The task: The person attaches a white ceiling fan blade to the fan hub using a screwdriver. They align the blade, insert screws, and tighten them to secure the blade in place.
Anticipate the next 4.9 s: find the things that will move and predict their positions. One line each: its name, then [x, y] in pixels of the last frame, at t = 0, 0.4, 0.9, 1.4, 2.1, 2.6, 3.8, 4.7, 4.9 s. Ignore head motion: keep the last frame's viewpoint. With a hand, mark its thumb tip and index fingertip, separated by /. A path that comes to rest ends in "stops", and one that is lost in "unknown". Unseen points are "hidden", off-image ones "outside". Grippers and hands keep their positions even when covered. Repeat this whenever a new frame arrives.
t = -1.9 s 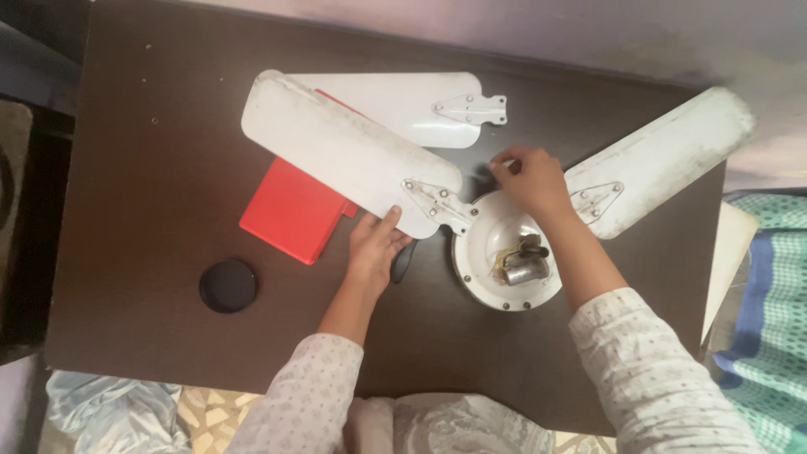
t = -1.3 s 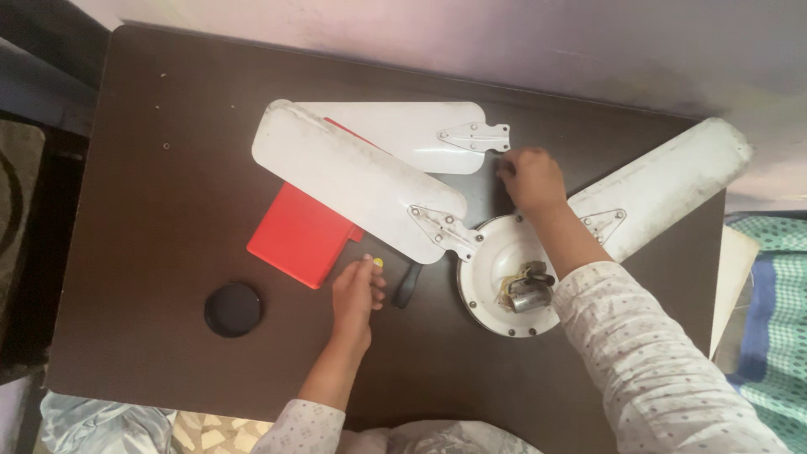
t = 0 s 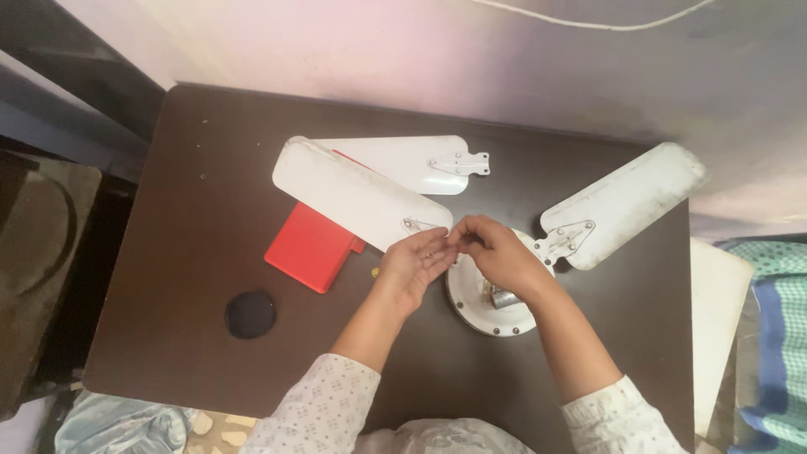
left hand: [427, 234]/[444, 231] [442, 265]/[440, 249] [446, 257]/[432, 238] [451, 261]/[431, 230] [453, 255]/[448, 238] [458, 247]/[455, 238] [450, 271]/[447, 261] [421, 287]/[412, 278] [409, 295]/[396, 280]
right hand: [464, 246]/[454, 243] [471, 265]/[466, 254] [460, 266]/[460, 256] [456, 262]/[459, 255] [466, 263]/[471, 258] [471, 259]/[471, 250] [453, 255]/[448, 251] [452, 239]/[456, 232] [458, 246]/[464, 242]

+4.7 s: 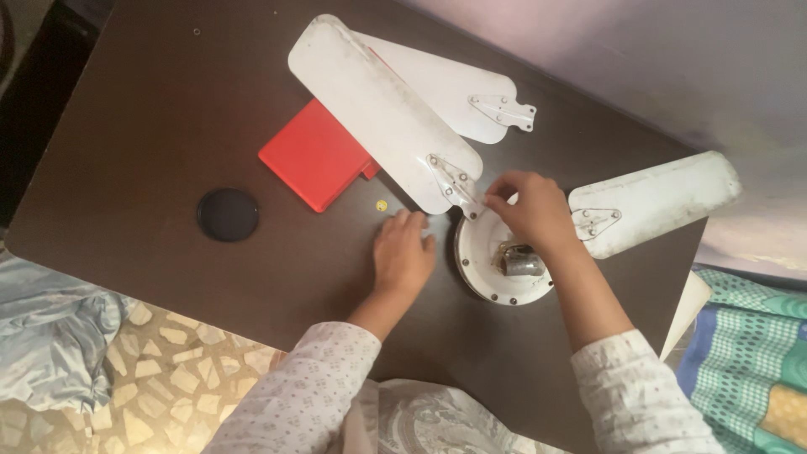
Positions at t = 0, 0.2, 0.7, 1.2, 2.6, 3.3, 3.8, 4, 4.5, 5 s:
black-handled screwdriver: [415, 225] [416, 225] [385, 294] [565, 227] [549, 218] [547, 218] stops
white fan blade with bracket: [386, 115] [386, 115] [386, 115] [386, 115] [399, 125] stops
small metal screw: [484, 202] [491, 206] [491, 206] [491, 206] [498, 212] stops
left hand: [431, 241]/[424, 229] [415, 245]/[405, 227] [370, 335]/[360, 318] [478, 261]/[472, 245] [428, 200]/[430, 202] stops
right hand: [486, 201]/[491, 195] [498, 210]/[502, 208] [434, 303]/[429, 303] [572, 251]/[565, 221] [564, 234]/[562, 217] [541, 215]/[565, 207] [540, 205]/[575, 202] [549, 226]/[575, 198] [545, 225]/[554, 185] [542, 212]/[561, 188]

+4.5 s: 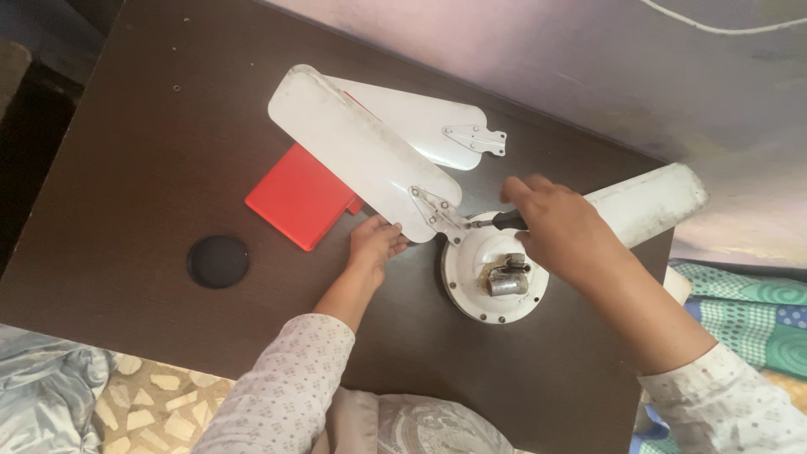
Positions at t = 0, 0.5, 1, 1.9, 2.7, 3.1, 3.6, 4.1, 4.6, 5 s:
black-handled screwdriver: [507, 221] [506, 224] [508, 224] [506, 228] [500, 238] stops
right hand: [506, 234]/[509, 197] [502, 223]/[517, 199] [507, 234]/[517, 198] [503, 223]/[530, 225] [510, 250]/[515, 233] [505, 250]/[516, 239] [505, 253]/[520, 221] [507, 251]/[527, 238] [506, 259]/[514, 221] [489, 234]/[514, 217]

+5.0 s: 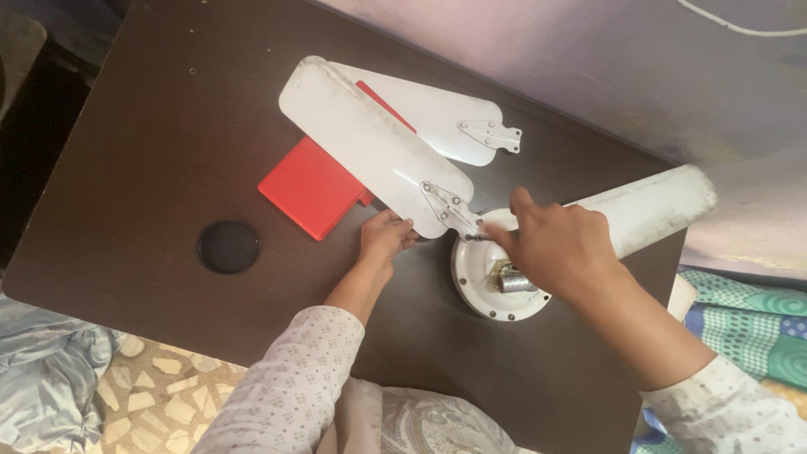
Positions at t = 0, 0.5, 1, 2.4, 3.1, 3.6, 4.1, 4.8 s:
right hand: [500, 232]/[527, 216] [509, 237]/[534, 215] [497, 230]/[532, 227] [513, 249]/[533, 218] [500, 240]/[531, 234] [498, 245]/[529, 236] [495, 241]/[532, 239] [521, 252]/[528, 230]

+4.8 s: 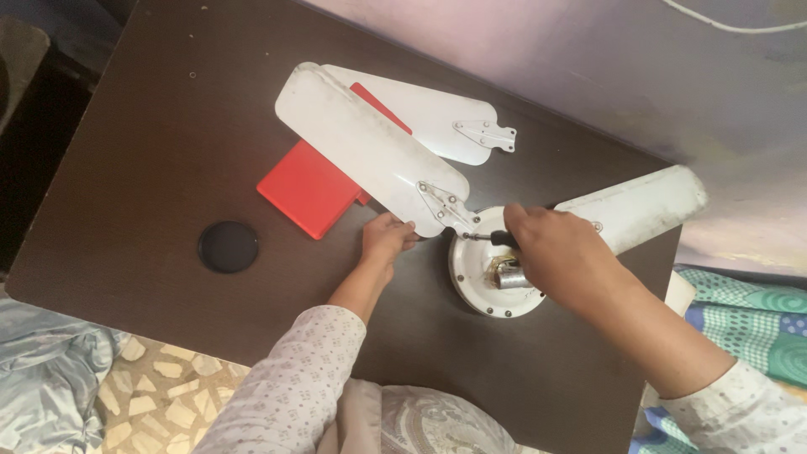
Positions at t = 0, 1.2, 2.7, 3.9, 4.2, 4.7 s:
left hand: [413, 224]/[412, 223] [446, 230]/[444, 228] stops
right hand: [517, 249]/[524, 228] [508, 249]/[511, 234] [500, 237]/[536, 233] [496, 240]/[522, 231] [500, 251]/[521, 235] [503, 247]/[535, 232]

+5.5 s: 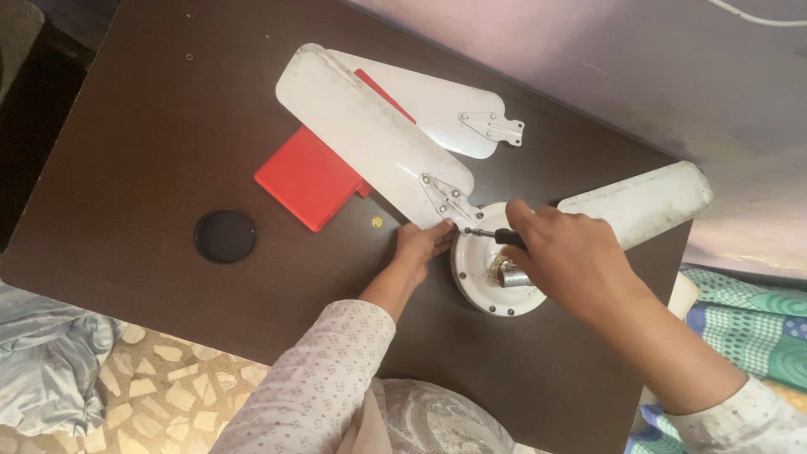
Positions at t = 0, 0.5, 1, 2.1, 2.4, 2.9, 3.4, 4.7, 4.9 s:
right hand: [501, 250]/[522, 221] [506, 237]/[540, 225] [523, 253]/[533, 231] [508, 234]/[537, 232] [523, 259]/[533, 222] [513, 241]/[528, 213] [518, 224]/[548, 233] [513, 231]/[545, 248] [522, 266]/[530, 231]

